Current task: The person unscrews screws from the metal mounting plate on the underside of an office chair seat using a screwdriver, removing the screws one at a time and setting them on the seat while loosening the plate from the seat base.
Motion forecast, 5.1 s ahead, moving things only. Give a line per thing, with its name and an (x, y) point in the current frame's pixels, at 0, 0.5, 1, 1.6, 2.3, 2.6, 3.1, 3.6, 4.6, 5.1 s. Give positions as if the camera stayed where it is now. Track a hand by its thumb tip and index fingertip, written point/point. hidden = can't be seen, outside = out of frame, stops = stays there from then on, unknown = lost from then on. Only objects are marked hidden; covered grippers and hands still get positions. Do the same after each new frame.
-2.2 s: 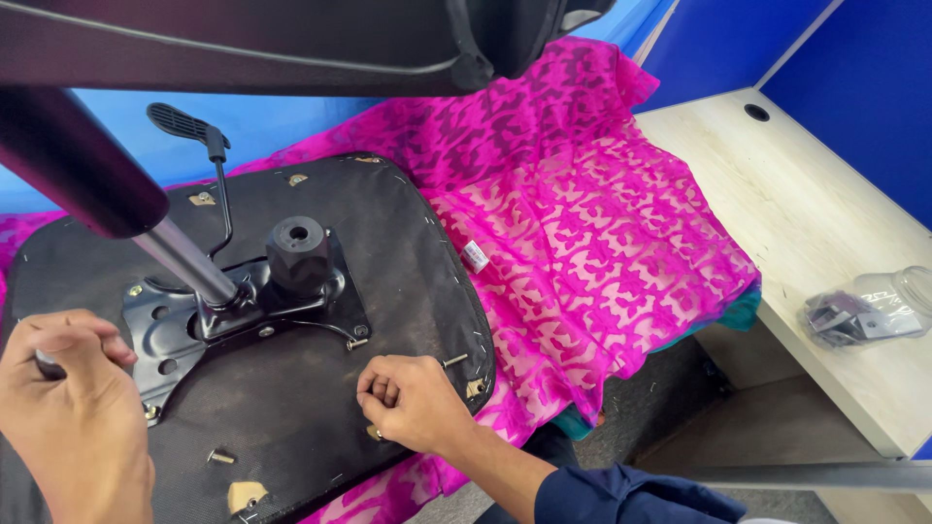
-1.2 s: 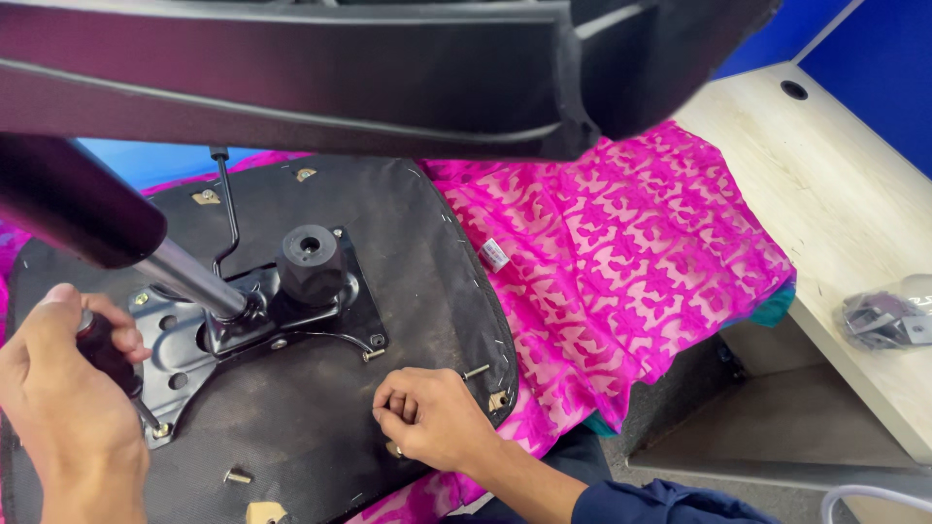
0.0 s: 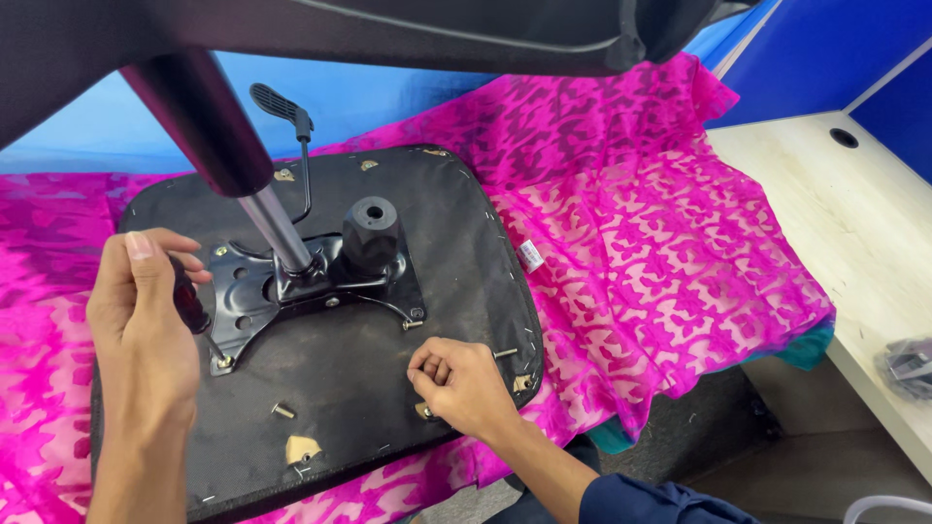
red and black screwdriver: (191, 310) (163, 318) (163, 309) (164, 329) (176, 321) (177, 329) (166, 334) (163, 324) (154, 310) (162, 313)
silver screw: (224, 362) (212, 368) (214, 368) (209, 365) (209, 363) (209, 363) (214, 360) (205, 358) (209, 363) (211, 365)
left hand: (137, 233)/(193, 248) (127, 258)/(131, 257) (190, 268)/(136, 290) (153, 252)/(155, 262) (145, 271)/(167, 269) (173, 271)/(151, 283) (144, 249)/(152, 269) (117, 257)/(173, 284) (176, 233)/(175, 262) (143, 260)/(138, 259)

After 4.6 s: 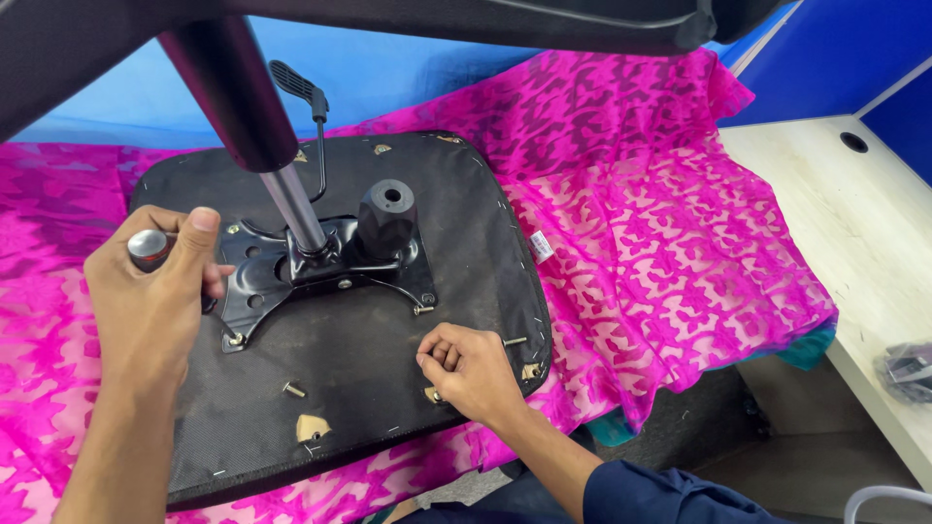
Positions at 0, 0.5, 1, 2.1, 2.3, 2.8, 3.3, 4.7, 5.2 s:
red and black screwdriver: (182, 284) (191, 287) (240, 291) (468, 305) stops
left hand: (206, 208)/(202, 237) (175, 232)/(168, 232) (253, 222)/(216, 209) (230, 342)/(226, 324) (243, 348)/(240, 330) (239, 342)/(238, 326) (247, 334)/(224, 331) (244, 338)/(229, 318) (243, 341)/(230, 323)
right hand: (421, 359)/(423, 356) (422, 358)/(424, 355) (400, 360)/(399, 335) (450, 323)/(491, 336) (449, 324)/(490, 336) (449, 325)/(484, 334) stops

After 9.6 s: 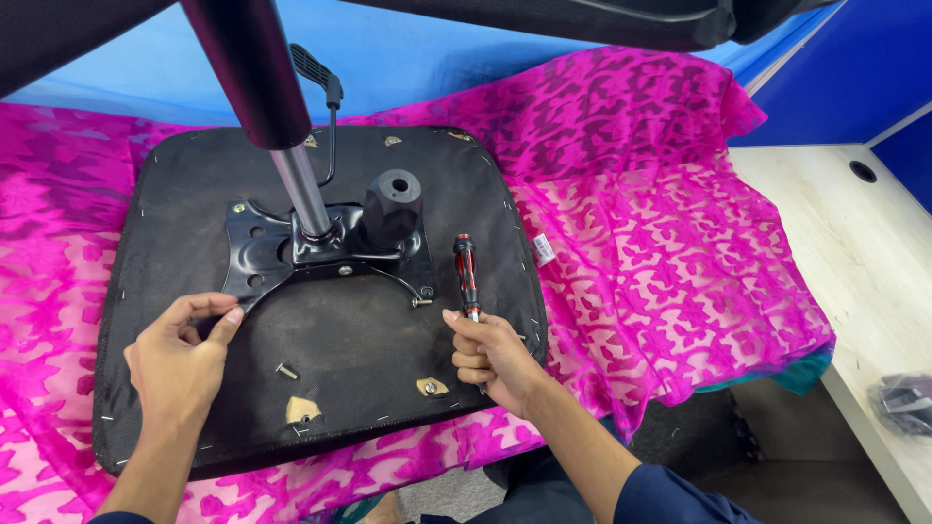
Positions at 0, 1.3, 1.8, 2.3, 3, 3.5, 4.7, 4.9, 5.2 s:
left hand: (237, 316)/(227, 303) (224, 292)/(218, 323) (214, 291)/(211, 326) (226, 321)/(222, 311) (238, 317)/(224, 320) (236, 307)/(220, 326) (235, 319)/(224, 314) (234, 321)/(223, 315) (236, 314)/(220, 323)

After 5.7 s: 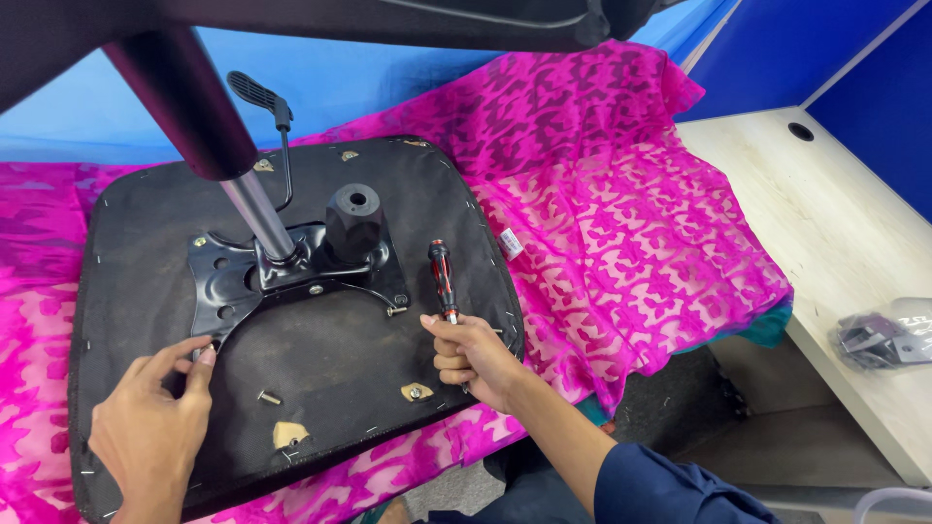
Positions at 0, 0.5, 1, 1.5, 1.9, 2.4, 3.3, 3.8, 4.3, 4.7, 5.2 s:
red and black screwdriver: (447, 298) (448, 299) (443, 302) (453, 304) (459, 302) (455, 300) (460, 296) (459, 295) (467, 296) (471, 301) (477, 306)
left hand: (208, 356)/(199, 348) (217, 346)/(203, 349) (232, 352)/(232, 342) (221, 338)/(203, 351) (200, 336)/(189, 365) (218, 359)/(206, 351) (219, 358)/(212, 359) (214, 348)/(195, 368) (218, 348)/(202, 364) (206, 329)/(191, 342) (221, 341)/(207, 357)

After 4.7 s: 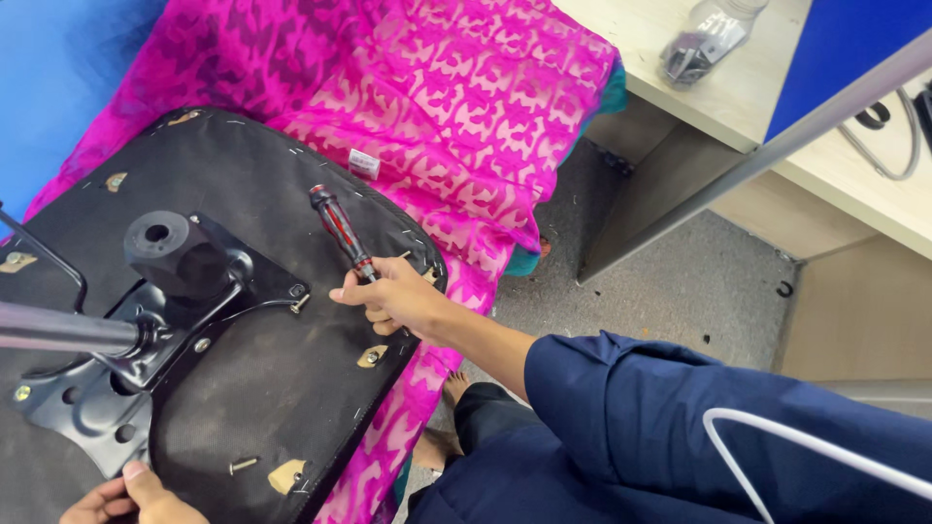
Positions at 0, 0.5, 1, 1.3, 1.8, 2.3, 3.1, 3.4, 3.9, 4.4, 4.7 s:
left hand: (134, 472)/(129, 494) (154, 477)/(153, 500) (155, 466)/(161, 491) (154, 464)/(160, 489) (160, 465)/(161, 487) (170, 480)/(164, 471) (164, 467)/(163, 487) (133, 471)/(147, 498) (182, 480)/(163, 472) (174, 464)/(165, 491) (159, 468)/(167, 498)
right hand: (334, 295)/(356, 288) (335, 297)/(356, 291) (339, 294)/(361, 290) (338, 294)/(360, 289) (345, 298)/(364, 293) (352, 306)/(369, 301) (354, 307)/(372, 303) (354, 305)/(374, 301) stops

